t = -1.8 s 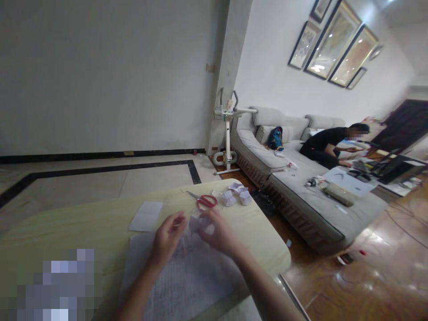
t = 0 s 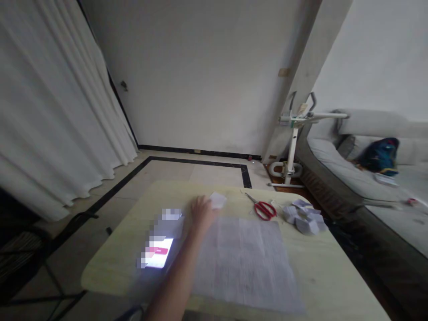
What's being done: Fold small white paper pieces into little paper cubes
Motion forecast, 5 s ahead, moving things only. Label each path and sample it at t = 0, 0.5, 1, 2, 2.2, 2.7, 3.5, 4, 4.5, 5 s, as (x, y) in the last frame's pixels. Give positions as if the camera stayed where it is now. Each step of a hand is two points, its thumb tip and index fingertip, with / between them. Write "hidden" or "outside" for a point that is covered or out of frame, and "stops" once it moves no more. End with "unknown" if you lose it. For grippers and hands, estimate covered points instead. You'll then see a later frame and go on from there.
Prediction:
small white paper sheet: (215, 201) (225, 209) (229, 209) (238, 208) (237, 209) (238, 213) (240, 216) (241, 216) (238, 211) (237, 214)

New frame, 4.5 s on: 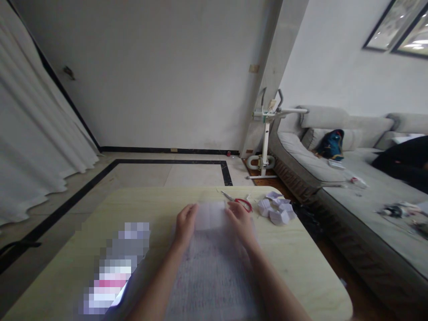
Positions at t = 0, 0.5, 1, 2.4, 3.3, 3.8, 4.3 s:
left hand: (199, 206)/(199, 213) (197, 207)/(199, 212) (202, 209)/(203, 214) (210, 212)/(211, 210) (213, 215)/(212, 214) stops
right hand: (226, 209)/(227, 205) (225, 210)/(228, 218) (229, 207)/(228, 214) (225, 213)/(219, 210) unknown

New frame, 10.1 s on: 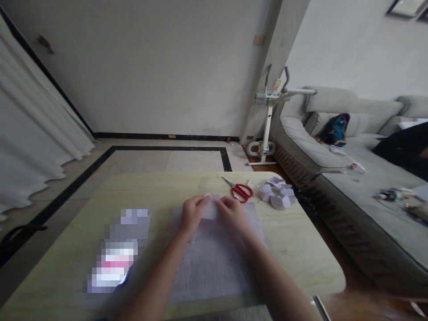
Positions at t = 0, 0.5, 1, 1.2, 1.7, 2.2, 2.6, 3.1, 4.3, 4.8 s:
small white paper sheet: (211, 207) (209, 205) (206, 202) (205, 200) (199, 195) (210, 202) (214, 200) (215, 197) (212, 205) (208, 200)
left hand: (210, 197)/(209, 206) (207, 196)/(206, 207) (203, 193)/(202, 205) (203, 192)/(201, 202) (194, 189)/(191, 201) (209, 195)/(208, 202) (213, 198)/(213, 201) (212, 198)/(212, 202) (210, 198)/(206, 207) (205, 194)/(204, 203)
right hand: (216, 200)/(217, 209) (215, 203)/(217, 212) (213, 205)/(216, 215) (213, 206)/(215, 211) (218, 204)/(215, 207) (223, 202)/(218, 199) (221, 198)/(221, 205) (222, 197)/(220, 200) (221, 202)/(223, 209) (218, 204)/(220, 212)

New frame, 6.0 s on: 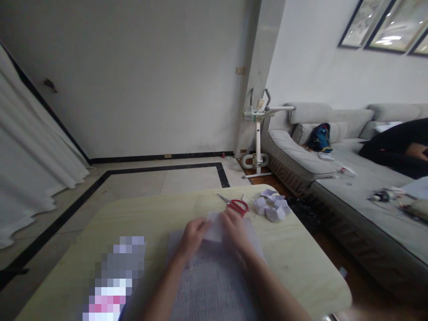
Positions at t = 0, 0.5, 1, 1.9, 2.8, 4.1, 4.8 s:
small white paper sheet: (214, 227) (206, 218) (208, 216) (210, 221) stops
left hand: (213, 222)/(212, 229) (206, 217)/(208, 219) (206, 217)/(210, 216) (208, 218)/(208, 216) (207, 218)/(207, 219) stops
right hand: (222, 213)/(225, 222) (217, 227)/(209, 219) (215, 217)/(215, 221) (213, 217)/(211, 220) (212, 219)/(213, 226) (213, 219)/(213, 226) (214, 220)/(210, 224)

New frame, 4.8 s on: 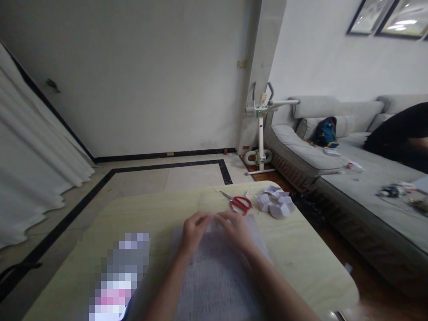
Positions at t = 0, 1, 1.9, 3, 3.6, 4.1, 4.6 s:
right hand: (217, 217)/(213, 221) (217, 217)/(214, 219) (216, 217)/(214, 218) (219, 215)/(217, 218) (219, 214)/(219, 220) (215, 219)/(218, 228) (214, 221)/(216, 228)

